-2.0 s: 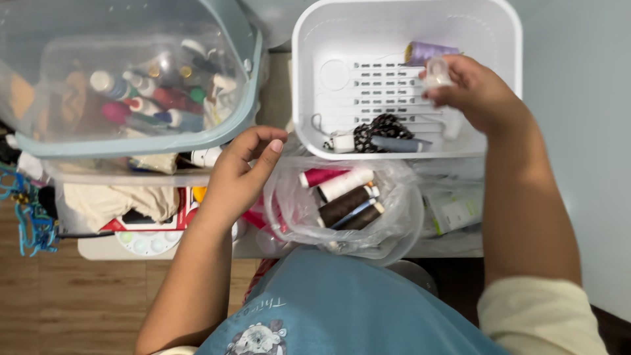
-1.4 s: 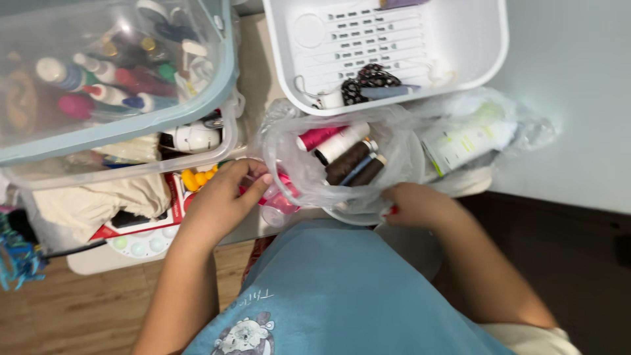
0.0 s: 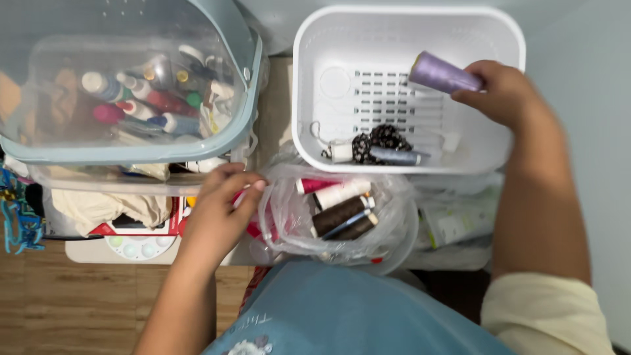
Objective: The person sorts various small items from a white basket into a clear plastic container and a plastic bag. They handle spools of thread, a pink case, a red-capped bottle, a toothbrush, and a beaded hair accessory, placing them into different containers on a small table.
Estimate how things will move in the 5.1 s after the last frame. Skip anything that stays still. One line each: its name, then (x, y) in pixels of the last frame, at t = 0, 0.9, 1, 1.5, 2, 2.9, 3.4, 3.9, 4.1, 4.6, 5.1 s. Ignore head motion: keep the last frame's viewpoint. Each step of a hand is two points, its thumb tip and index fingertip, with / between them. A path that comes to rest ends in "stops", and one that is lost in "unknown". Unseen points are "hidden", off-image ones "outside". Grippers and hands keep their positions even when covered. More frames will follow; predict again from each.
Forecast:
purple thread spool: (446, 75) (335, 207) stops
blue-gray thread spool: (396, 156) (396, 156) (376, 151) (377, 143) (358, 128) outside (471, 76) (390, 3) outside (376, 157) (388, 38)
left hand: (258, 191)/(259, 183) (284, 234)/(286, 197) (281, 223)/(279, 191) (267, 192)/(261, 167) (274, 189)/(270, 166) outside outside outside outside (373, 88)/(369, 80) (380, 1)/outside
right hand: (459, 99)/(467, 82) (396, 144)/(393, 138) (372, 146)/(363, 141) (389, 82)/(397, 63) (369, 152)/(376, 145) unknown

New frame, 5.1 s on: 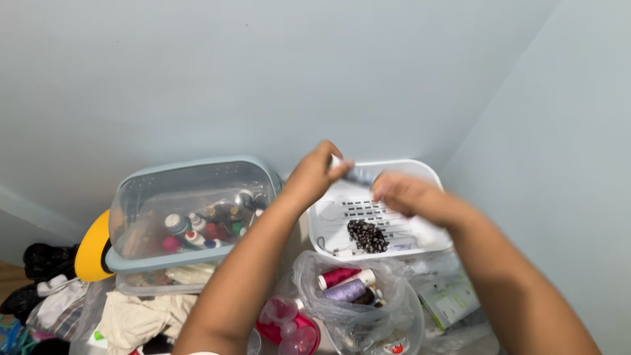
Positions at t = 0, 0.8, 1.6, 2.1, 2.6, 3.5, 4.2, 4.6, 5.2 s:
blue-gray thread spool: (359, 176) (359, 178) (359, 171) (374, 204) (370, 203) (356, 299) (365, 309) stops
black floral beaded hair tie: (367, 236) (367, 236) (367, 236) (367, 236) (367, 236) (367, 236) (358, 224) (362, 160) (360, 186)
left hand: (353, 165)/(340, 160) (345, 164)/(337, 167) (339, 159)/(334, 163) (350, 167)/(352, 173) (360, 190)/(350, 184) (318, 297)/(322, 263) (298, 271)/(289, 252) (366, 197)/(358, 176) (364, 197)/(365, 195)
right hand: (384, 198)/(380, 205) (373, 209)/(372, 222) (365, 210)/(365, 225) (368, 210)/(360, 216) (376, 186)/(359, 193) (362, 310)/(352, 294) (368, 206)/(366, 207) (383, 152)/(373, 148) (386, 157)/(379, 148)

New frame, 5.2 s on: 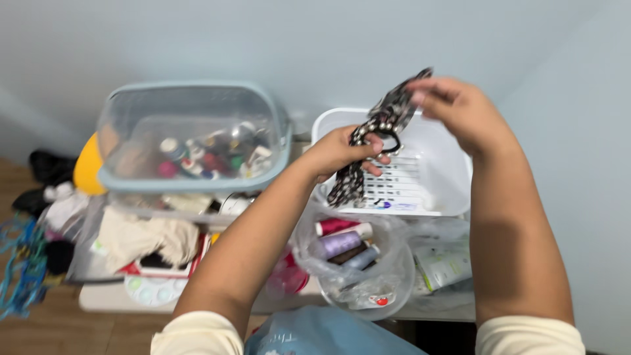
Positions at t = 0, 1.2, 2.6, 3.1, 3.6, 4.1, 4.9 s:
black floral beaded hair tie: (378, 133) (183, 166) (218, 199) (182, 193) (162, 213) stops
left hand: (380, 146)/(382, 144) (208, 212)/(204, 202) (118, 208)/(112, 194) (130, 244)/(134, 236) (148, 247)/(148, 237) (265, 193)/(273, 197) (291, 227)/(288, 219)
right hand: (416, 100)/(409, 88) (196, 106)/(189, 105) (237, 201)/(234, 195) (196, 194)/(193, 184) (173, 212)/(170, 215) (397, 165)/(406, 172) (406, 188)/(409, 184)

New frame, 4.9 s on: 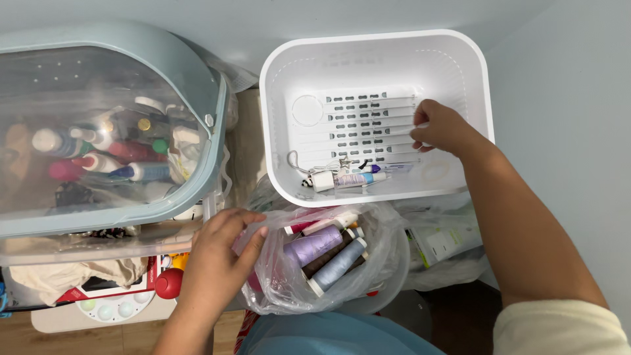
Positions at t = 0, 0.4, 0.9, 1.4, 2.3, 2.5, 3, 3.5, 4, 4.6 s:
small translucent plastic scoop: (432, 166) (390, 135) (391, 166) (374, 242) hidden hidden hidden hidden hidden hidden
white and purple ointment tube: (389, 168) (389, 168) (389, 168) (389, 168) (389, 168) (389, 168) (379, 168) (369, 168) (341, 252) (323, 247)
left hand: (263, 233)/(258, 219) (238, 226)/(232, 225) (240, 238)/(235, 232) (329, 255)/(335, 251) (327, 247)/(329, 225) (298, 233)/(296, 221) (261, 209)/(264, 205) (309, 193)/(306, 175) (309, 233)/(316, 216) (291, 243)/(296, 230)
right hand: (414, 133)/(417, 127) (370, 139)/(378, 133) (377, 185)/(375, 140) (368, 249)/(372, 227) (466, 235)/(480, 235) (474, 198)/(483, 187) (387, 164)/(384, 161) (375, 169)/(376, 166) (399, 198)/(387, 201) outside/(610, 322)

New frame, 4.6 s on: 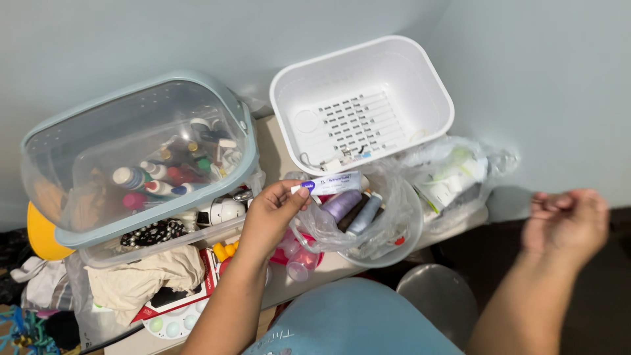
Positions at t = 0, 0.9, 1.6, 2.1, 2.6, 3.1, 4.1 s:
white and purple ointment tube: (328, 184) (402, 247) (424, 180) (153, 240) (258, 299) (140, 327) hidden
left hand: (305, 192)/(308, 188) (401, 242)/(395, 230) (309, 192)/(299, 168) (129, 241)/(179, 231) (248, 293)/(266, 297) (144, 324)/(148, 320) (97, 335)/(100, 340)
right hand: (589, 191)/(574, 198) (419, 246)/(409, 228) (430, 191)/(428, 185) (321, 267)/(324, 263) (266, 278)/(256, 268) (295, 233)/(291, 236) (354, 131)/(359, 140)

